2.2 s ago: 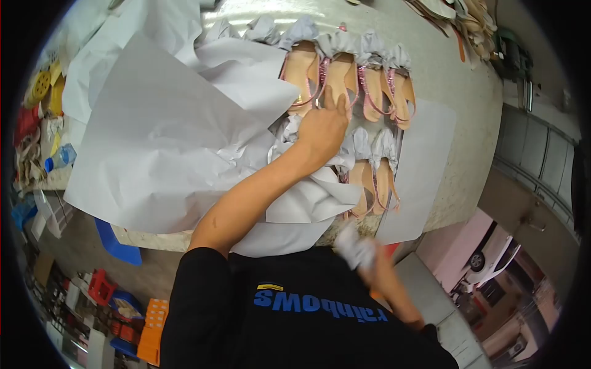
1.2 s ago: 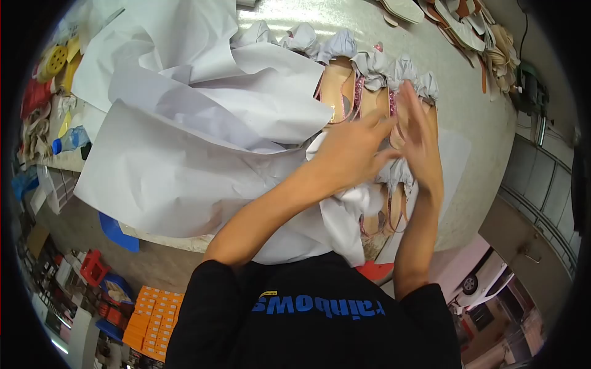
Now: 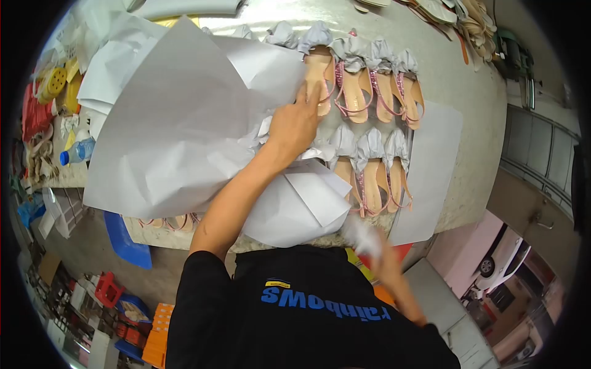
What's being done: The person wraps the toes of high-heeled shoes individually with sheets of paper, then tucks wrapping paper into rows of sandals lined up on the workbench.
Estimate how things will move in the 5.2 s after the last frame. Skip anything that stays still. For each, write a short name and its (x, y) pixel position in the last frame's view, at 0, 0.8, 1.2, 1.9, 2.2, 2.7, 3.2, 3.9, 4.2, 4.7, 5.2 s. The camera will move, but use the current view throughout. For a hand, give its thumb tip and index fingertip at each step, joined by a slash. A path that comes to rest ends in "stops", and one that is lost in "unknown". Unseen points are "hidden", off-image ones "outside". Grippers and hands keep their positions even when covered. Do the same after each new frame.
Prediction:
white wrapping paper sheet: (363, 236) (314, 47) (314, 45) (317, 50) stops
bunch of white wrapping paper: (259, 152) (262, 147) (262, 144) (194, 230) (179, 267) (133, 247) (122, 238) (152, 230) (95, 277) (119, 314) (224, 174)
white wrapping paper sheet: hidden hidden hidden (268, 220) (268, 220) (268, 220) (268, 244) (279, 94) (247, 167) (267, 259) (270, 290)
large white wrapping paper sheet: (255, 74) (255, 74) (255, 74) (255, 74) (255, 74) (255, 74) (255, 74) (181, 63) (158, 89) (159, 179) (147, 177)
left hand: (318, 121)/(314, 91) (318, 116)/(316, 92) (318, 107)/(314, 83) (213, 229)/(177, 221) (209, 269)/(194, 256) (112, 249)/(95, 244) (137, 253)/(122, 238) (170, 256)/(161, 248) (113, 294)/(93, 268) (122, 319)/(117, 292) (259, 157)/(263, 107)
right hand: (370, 252)/(374, 227) (321, 47)/(316, 39) (311, 43)/(316, 32) (229, 223)/(216, 204) (264, 212)/(283, 170) (209, 262)/(204, 245) (242, 300)/(238, 287) (233, 78)/(260, 47) (174, 177)/(174, 155) (272, 286)/(268, 263) (258, 304)/(275, 281)

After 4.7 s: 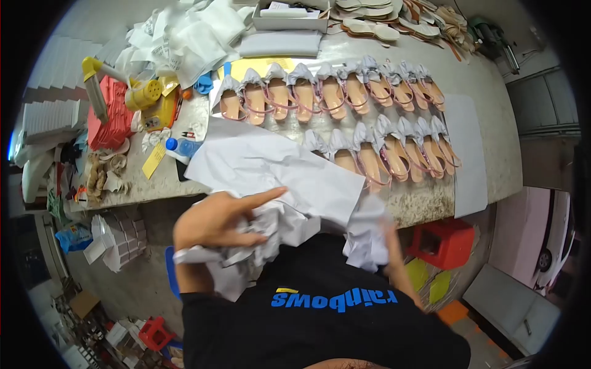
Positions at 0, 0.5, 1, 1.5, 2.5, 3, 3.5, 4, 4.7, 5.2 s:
bunch of white wrapping paper: (263, 231) (340, 147) (329, 134) (327, 135) (318, 114) (309, 134) (312, 139) (306, 133) (319, 141) (305, 149)
white wrapping paper sheet: (368, 238) (375, 264) (353, 92) (351, 74) stops
white wrapping paper sheet: hidden hidden hidden hidden (357, 106) (359, 199) (327, 83) (326, 79) stops
white wrapping paper sheet: hidden hidden hidden hidden hidden hidden hidden hidden (385, 120) (340, 121)
large white wrapping paper sheet: (272, 171) (250, 176) stops
left hand: (259, 245)/(282, 189) (364, 131)/(359, 102) (357, 121)/(352, 102) (359, 120)/(356, 101) (322, 98)/(313, 74) (337, 117)/(335, 101) (341, 118)/(337, 105) (339, 118)/(336, 101) (313, 128)/(323, 121) (342, 151)/(344, 123)
right hand: (391, 225)/(381, 215) (376, 261)/(387, 234) (356, 87)/(355, 82) (358, 76)/(352, 73) (351, 133)/(343, 101) (380, 213)/(370, 189) (324, 86)/(328, 83) (328, 81)/(329, 80) (386, 137)/(382, 115) (334, 136)/(337, 102)

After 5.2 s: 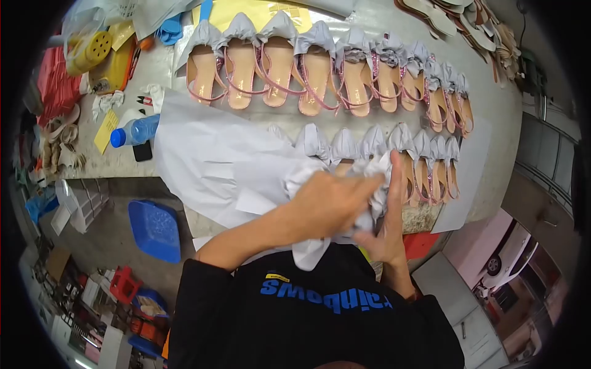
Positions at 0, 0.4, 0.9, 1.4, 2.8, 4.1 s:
bunch of white wrapping paper: (314, 198) (323, 213) (300, 192) (349, 233) (247, 112) (213, 130)
white wrapping paper sheet: (377, 180) (398, 224) (420, 189) (410, 193) (312, 41) (315, 42)
left hand: (362, 213)/(381, 182) (338, 194)/(360, 151) (294, 191)/(318, 157) (336, 214)/(362, 191) (310, 102)/(314, 88) (277, 104)/(270, 75)
right hand: (362, 204)/(386, 156) (405, 227)/(414, 207) (453, 197)/(462, 181) (410, 195)/(408, 170) (313, 47)/(312, 41) (344, 255)/(339, 234)

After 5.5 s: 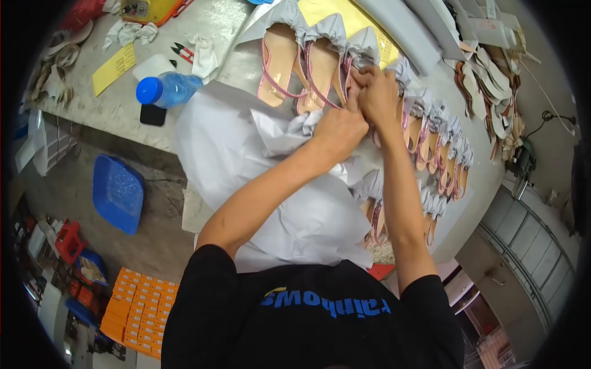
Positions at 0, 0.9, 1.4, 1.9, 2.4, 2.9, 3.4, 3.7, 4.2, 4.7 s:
bunch of white wrapping paper: (294, 132) (381, 190) (319, 46) (328, 36) (332, 49) stops
large white wrapping paper sheet: (263, 180) (263, 180) (263, 180) (263, 180) (283, 160) (342, 265) (350, 268) (309, 269) (335, 77) (297, 45)
white wrapping paper sheet: hidden (229, 251) (229, 251) (229, 251) (229, 251) (284, 254) (304, 281) (254, 280) (209, 103) (211, 115)
left hand: (347, 119)/(354, 98) (304, 114)/(313, 101) (309, 114)/(315, 107) (309, 112)/(316, 102) (276, 283)/(242, 274) (271, 265)/(272, 251) (275, 303)/(284, 293) (245, 291)/(247, 284) (282, 111)/(276, 77) (282, 100)/(267, 69)
right hand: (359, 76)/(355, 68) (387, 217)/(411, 179) (325, 63)/(317, 54) (336, 45)/(335, 40) (329, 242)/(337, 229) (374, 292)/(365, 271) (376, 299)/(370, 284) (320, 315)/(322, 293) (331, 127)/(339, 90) (294, 48)/(289, 37)

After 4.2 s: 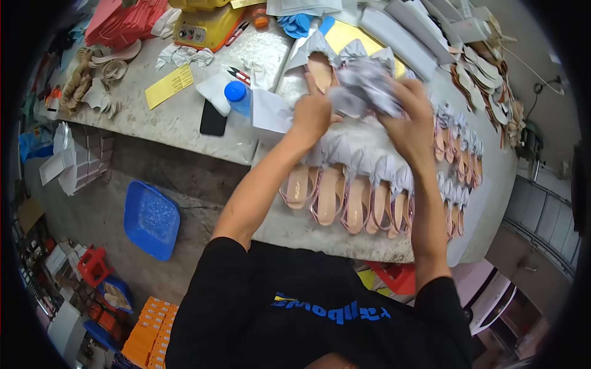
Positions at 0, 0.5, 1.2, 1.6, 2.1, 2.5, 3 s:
large white wrapping paper sheet: (367, 88) (323, 64) hidden hidden (344, 124) hidden hidden
white wrapping paper sheet: (272, 113) (275, 122) (267, 109) (396, 255) (366, 268) (301, 141) (300, 141)
left hand: (331, 117)/(324, 92) (329, 110)/(316, 87) (340, 100)/(315, 62) (404, 277)/(398, 241) (335, 251)/(330, 233) (301, 203)/(301, 186) (303, 203)/(304, 187)
right hand: (376, 112)/(378, 87) (332, 70)/(327, 62) (340, 81)/(351, 52) (403, 252)/(408, 205) (352, 275)/(369, 253) (305, 147)/(305, 143) (309, 145)/(307, 139)

